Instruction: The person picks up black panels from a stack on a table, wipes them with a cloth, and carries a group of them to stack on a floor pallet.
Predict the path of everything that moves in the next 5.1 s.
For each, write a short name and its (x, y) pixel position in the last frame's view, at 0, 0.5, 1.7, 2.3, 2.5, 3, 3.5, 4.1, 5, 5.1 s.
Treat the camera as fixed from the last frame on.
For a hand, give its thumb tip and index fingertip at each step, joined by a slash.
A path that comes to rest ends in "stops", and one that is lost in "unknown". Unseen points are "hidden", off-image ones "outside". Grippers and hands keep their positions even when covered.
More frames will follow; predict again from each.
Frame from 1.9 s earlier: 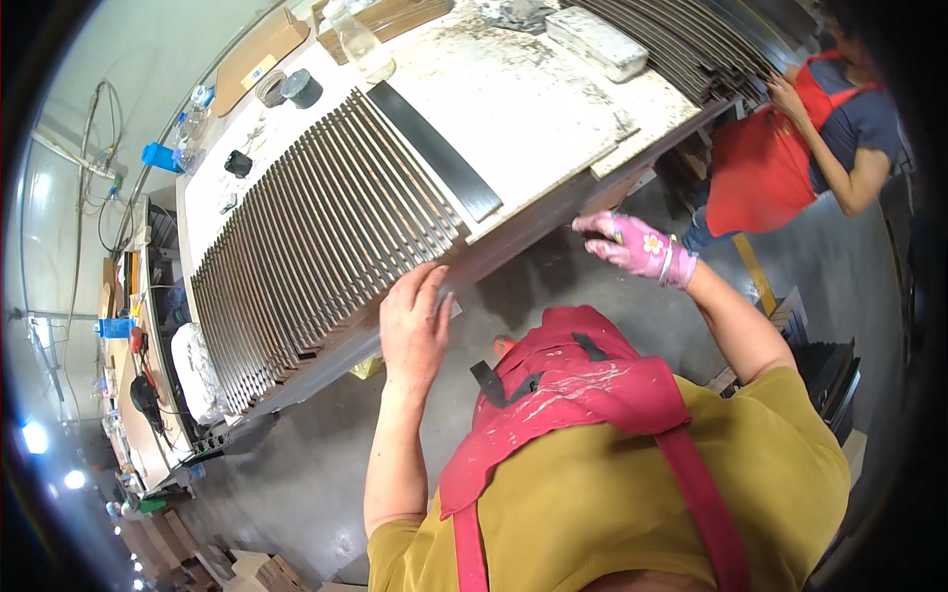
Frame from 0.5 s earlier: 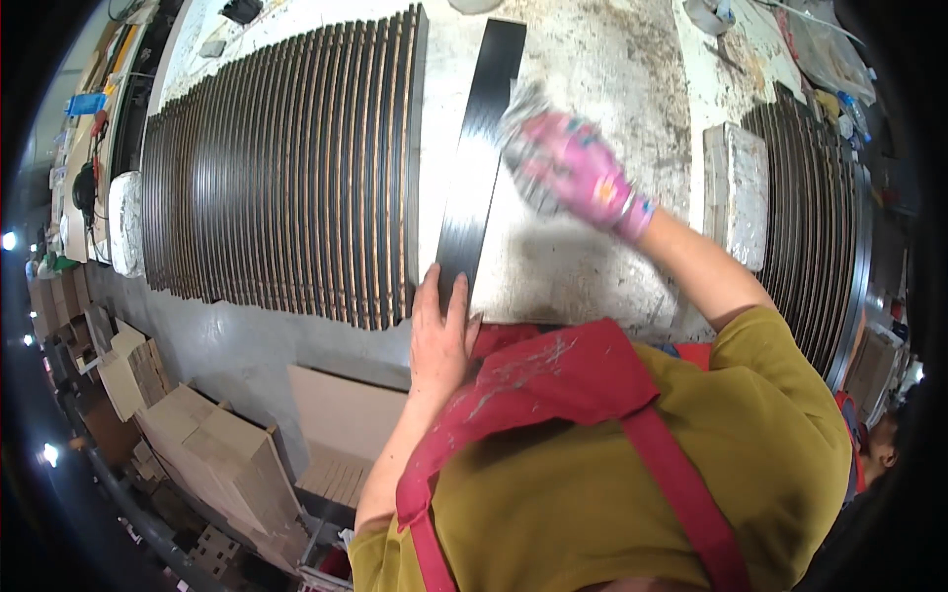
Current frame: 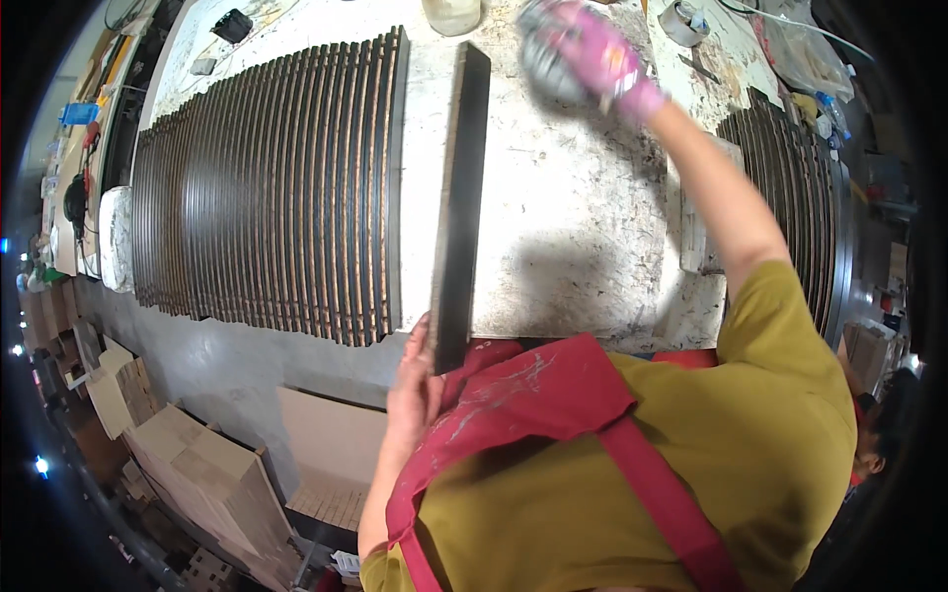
long black panel: (461, 207) (451, 224) (497, 220) (517, 214) stops
long black panel: hidden hidden (383, 180) (425, 190) (429, 205) (445, 214) (468, 233) (490, 200) (520, 195) (522, 202)
stained grey cloth: (550, 59) (553, 55) (583, 65) (543, 73) (508, 130) (542, 133) (518, 62) (611, 74) (608, 84) (625, 78)
left hand: (432, 348)/(434, 312) (399, 349)/(436, 333) (360, 297)/(346, 287) (389, 311)/(425, 289) (393, 325)/(429, 305) (406, 322)/(446, 305) (406, 347)/(441, 335) (479, 338)/(435, 288) (469, 326)/(455, 284) (467, 330)/(449, 288)
right hand: (549, 54)/(534, 42) (537, 20)/(528, 30) (520, 162)/(487, 130) (549, 61)/(526, 42) (515, 130)/(488, 108) (532, 114)/(516, 93) (517, 47)/(506, 39) (611, 46)/(616, 32) (598, 74)/(585, 64) (632, 56)/(628, 45)

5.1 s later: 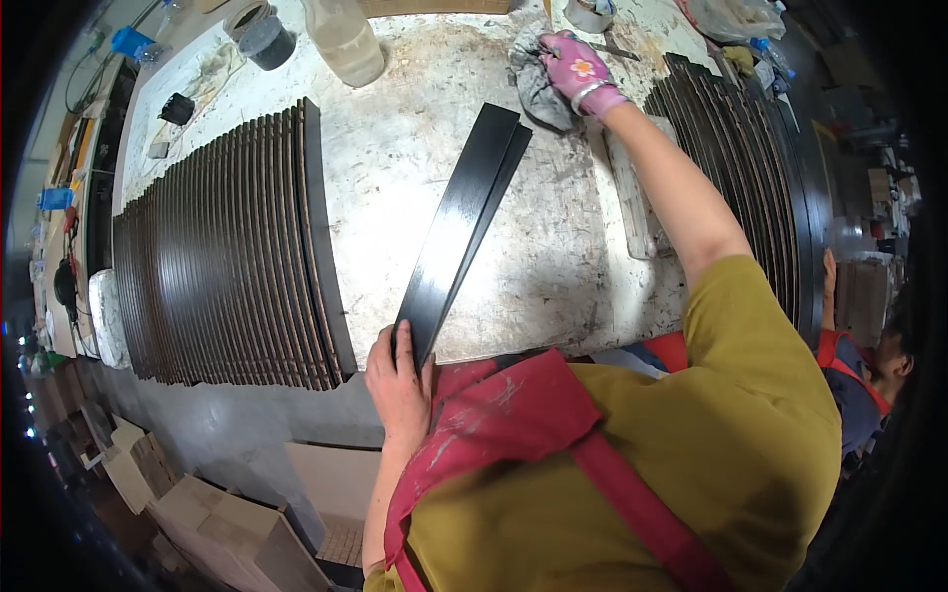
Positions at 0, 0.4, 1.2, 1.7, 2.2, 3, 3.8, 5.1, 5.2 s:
long black panel: (478, 228) (478, 228) (443, 223) (474, 277) (438, 291) (433, 287) (425, 296) (331, 195) (331, 195)
long black panel: (455, 228) (445, 254) (438, 219) (469, 222) (457, 219) (455, 207) (449, 205) (360, 175) (326, 178)
stained grey cloth: (538, 80) (460, 148) (553, 47) stops
left hand: (427, 360)/(399, 324) (431, 358)/(392, 320) (464, 346)/(409, 292) (366, 272)/(358, 257) (128, 188)/(129, 187) (164, 154)/(162, 136) (194, 166)/(186, 173) (138, 109)/(141, 107) (137, 111)/(141, 110)
right hand: (540, 57)/(535, 46) (484, 161)/(477, 132) (440, 188)/(475, 128) (454, 178)/(476, 121) (437, 185)/(458, 132) (448, 186)/(464, 137) (445, 188)/(459, 139) (358, 188)/(353, 127) (327, 186)/(313, 127)

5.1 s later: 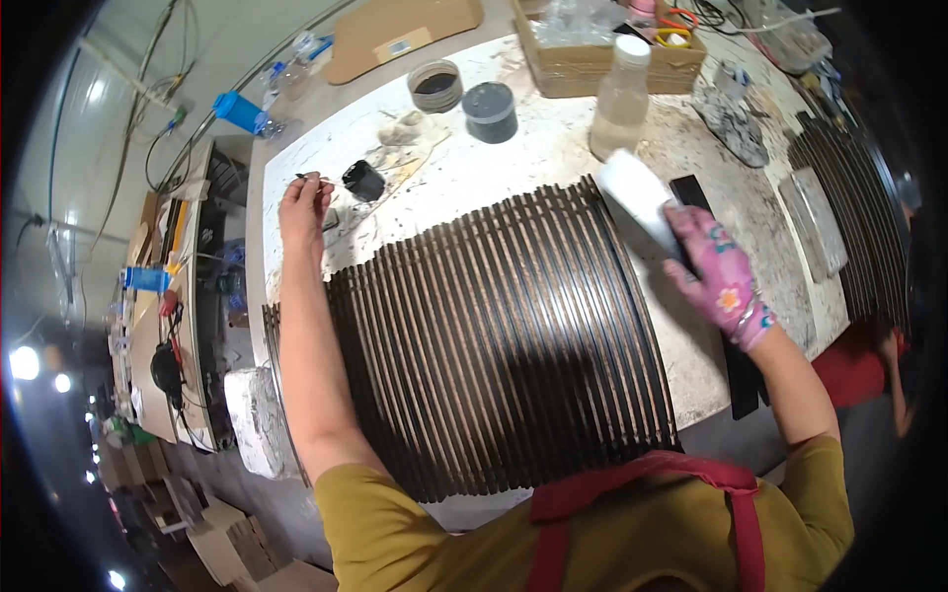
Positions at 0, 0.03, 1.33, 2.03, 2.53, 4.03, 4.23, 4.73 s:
long black panel: (681, 249) (660, 253) (559, 242) stops
thin touch-up brush: (314, 179) (316, 181) (316, 175) (337, 171) (333, 173) (453, 186) (453, 187) (395, 155)
left hand: (319, 174)/(322, 173) (315, 178)/(319, 178) (311, 174)/(312, 164) (344, 167)/(340, 172) (334, 163)/(337, 172) (451, 172)/(446, 179) (451, 172)/(444, 179) (402, 157)/(393, 154)
right hand: (673, 261)/(672, 206) (651, 261)/(644, 205) (553, 254)/(538, 209) stops

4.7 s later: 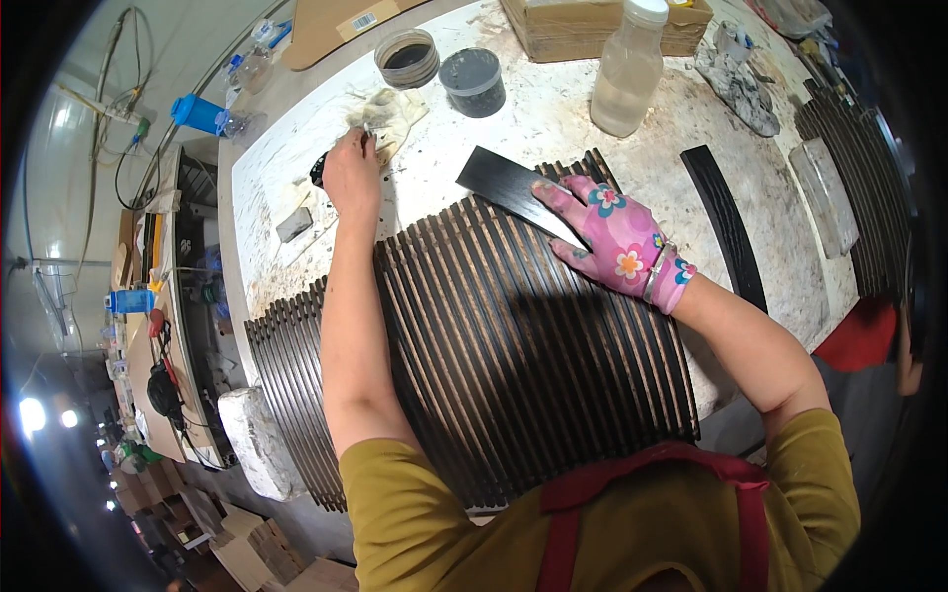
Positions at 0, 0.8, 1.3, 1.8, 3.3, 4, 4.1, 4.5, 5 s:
long black panel: (741, 260) (741, 260) (741, 260) (741, 260) (741, 260) (742, 314) (741, 316) (729, 326) (724, 334)
long black panel: (566, 229) (612, 310) (619, 396) (680, 386) (726, 335) (698, 294) (700, 300) (704, 308) (695, 311)
stained grey cloth: (738, 89) (738, 89) (720, 83) (772, 89) (777, 126) stops
left hand: (372, 139)/(361, 137) (547, 253)/(560, 238) (597, 320)/(594, 315) (676, 339)/(656, 327) (707, 255)/(735, 234) (647, 215)/(624, 220) (651, 230)/(617, 227) (665, 253)/(639, 232) (642, 335)/(617, 332)
right hand: (559, 241)/(543, 186) (582, 314)/(570, 223) (711, 103)/(716, 69) (786, 76)/(762, 52) (740, 305)/(728, 263) (737, 335)/(727, 291) (733, 356)/(727, 295) (716, 366)/(713, 303) (714, 314)/(693, 284)

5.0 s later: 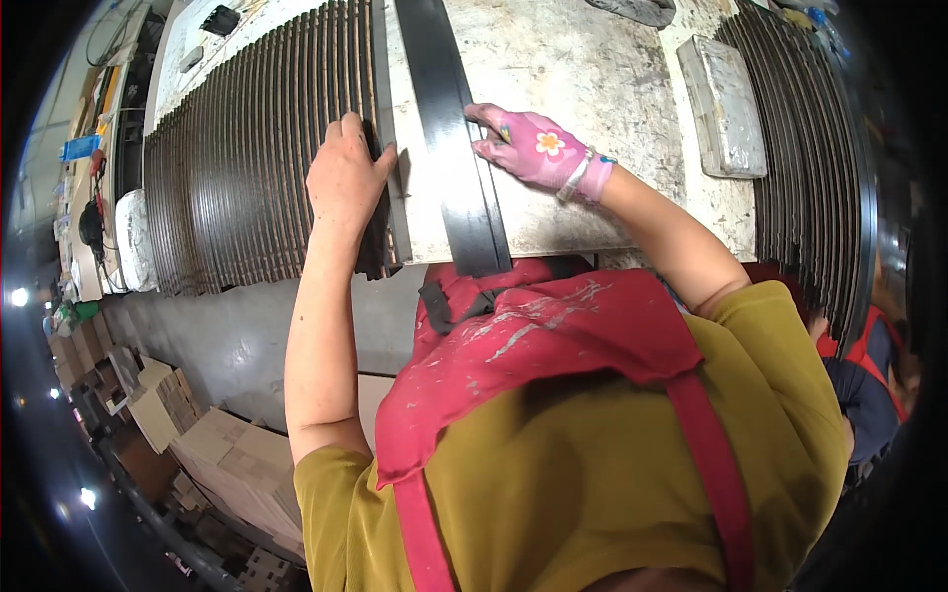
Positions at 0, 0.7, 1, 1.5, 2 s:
stained grey cloth: (634, 9) (529, 41) (518, 197) (517, 175) (554, 161)
left hand: (389, 149)/(357, 136) (478, 96)/(479, 65) (480, 91)/(485, 68) (486, 86)/(491, 60) (472, 90)/(477, 66)
right hand: (476, 146)/(480, 123) (537, 51)/(529, 33) (491, 238)/(478, 223) (496, 206)/(486, 184) (558, 178)/(556, 150)

